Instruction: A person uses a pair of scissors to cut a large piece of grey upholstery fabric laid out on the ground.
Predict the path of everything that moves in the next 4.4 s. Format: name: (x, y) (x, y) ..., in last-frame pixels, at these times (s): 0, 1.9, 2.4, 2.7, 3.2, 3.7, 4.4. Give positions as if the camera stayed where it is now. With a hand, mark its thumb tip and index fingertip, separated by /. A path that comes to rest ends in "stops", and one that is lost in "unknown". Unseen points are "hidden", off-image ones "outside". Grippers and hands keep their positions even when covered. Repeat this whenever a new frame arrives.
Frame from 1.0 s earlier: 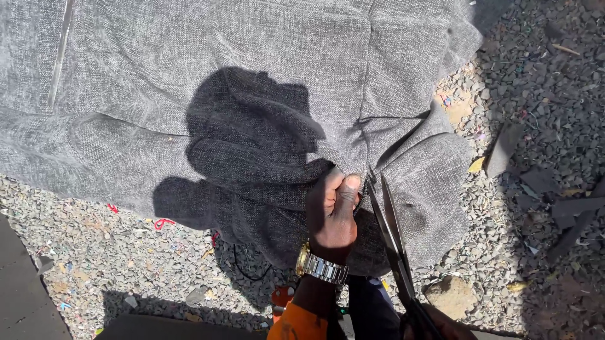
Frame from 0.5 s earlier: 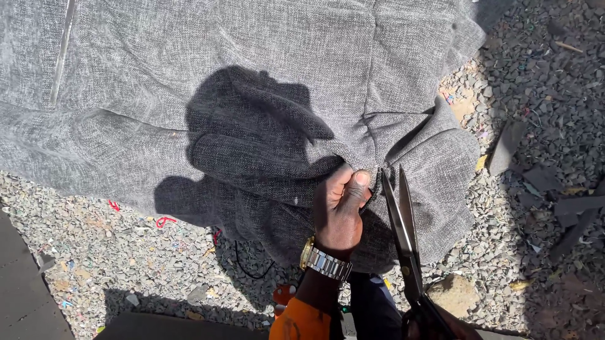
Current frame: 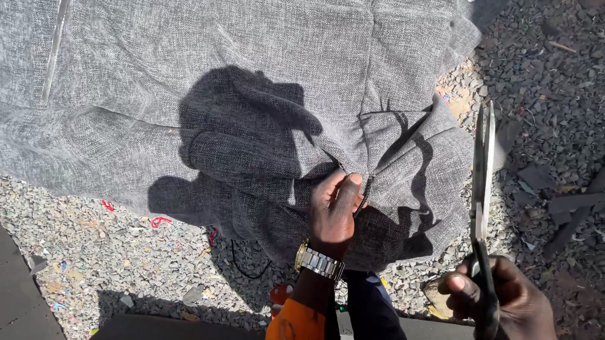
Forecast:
large black-handled scissors: hidden hidden hidden hidden (415, 253) (423, 252) (439, 249)
left hand: (357, 177)/(361, 195) (359, 184)/(342, 211) (361, 184)/(346, 213) (358, 185)/(362, 201) (373, 149)/(373, 155) (385, 142)/(367, 160) (376, 143)/(361, 158)

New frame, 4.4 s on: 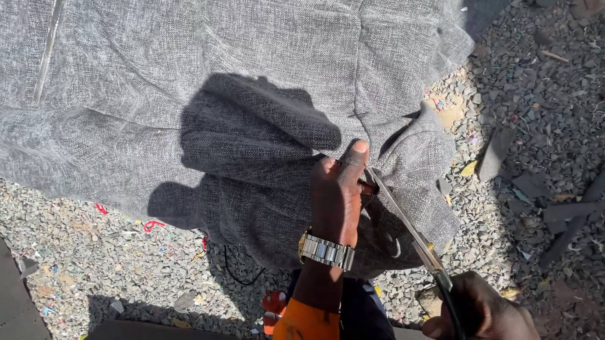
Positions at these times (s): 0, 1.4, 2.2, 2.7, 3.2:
large black-handled scissors: (428, 253) (412, 257) (403, 258) (426, 248) (417, 250)
left hand: (361, 142)/(348, 159) (364, 143)/(342, 153) (364, 131)/(360, 157) (364, 136)/(363, 165) (356, 180)/(358, 155)
right hand: (436, 315)/(442, 307) (411, 322)/(408, 305) (395, 303)/(394, 288) (440, 277)/(433, 287) (431, 299)/(427, 287)

